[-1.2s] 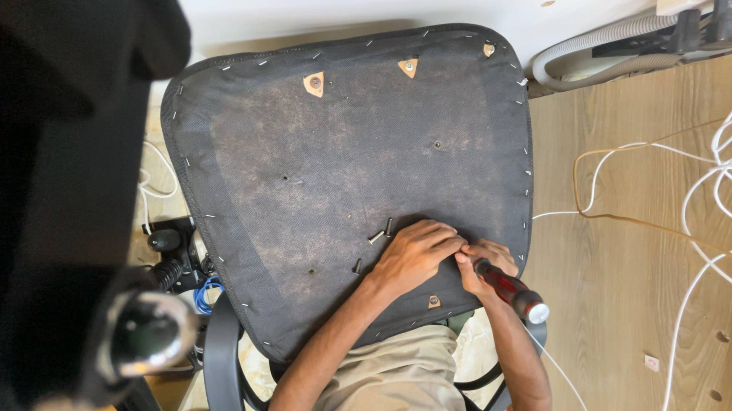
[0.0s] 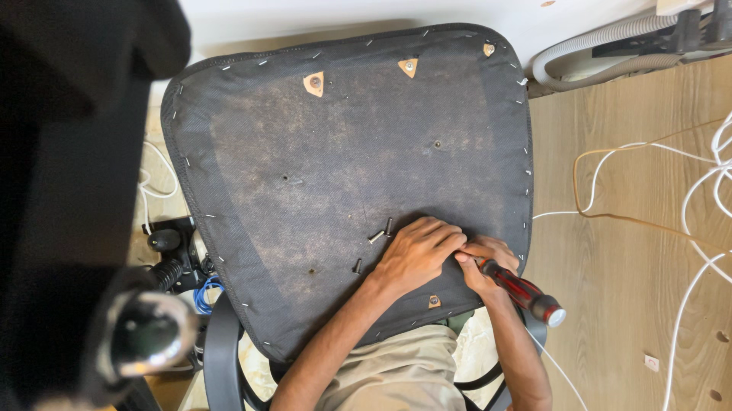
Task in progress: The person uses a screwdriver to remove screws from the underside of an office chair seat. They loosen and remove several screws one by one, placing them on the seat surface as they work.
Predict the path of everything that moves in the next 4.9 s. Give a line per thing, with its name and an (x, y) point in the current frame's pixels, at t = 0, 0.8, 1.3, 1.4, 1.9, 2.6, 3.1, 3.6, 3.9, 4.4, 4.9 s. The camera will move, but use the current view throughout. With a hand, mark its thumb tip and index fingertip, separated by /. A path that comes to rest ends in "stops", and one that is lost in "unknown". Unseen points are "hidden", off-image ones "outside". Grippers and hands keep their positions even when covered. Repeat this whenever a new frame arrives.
red and black screwdriver: (515, 288) (493, 290) (505, 283) (506, 287) (494, 295) (503, 290) (500, 284) (504, 286) (501, 289) (511, 289) (497, 295)

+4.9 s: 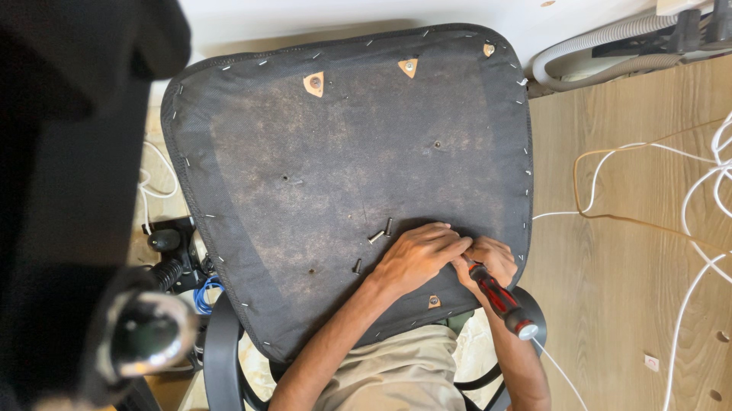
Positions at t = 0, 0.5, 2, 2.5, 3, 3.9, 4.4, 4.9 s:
red and black screwdriver: (496, 295) (496, 293) (495, 287) (527, 272) (511, 243) (548, 194) (539, 203) (539, 200)
dark metal screw: hidden (448, 237) (441, 172) (448, 146) stops
left hand: (454, 257)/(466, 240) (414, 299)/(421, 282) (441, 179)/(445, 163) (444, 151)/(451, 133) stops
right hand: (447, 250)/(468, 254) (446, 253)/(468, 256) (479, 246)/(480, 244) (507, 232)/(511, 214) (502, 208)/(500, 181) (483, 159)/(485, 154) (477, 163)/(480, 160) (477, 162)/(477, 159)

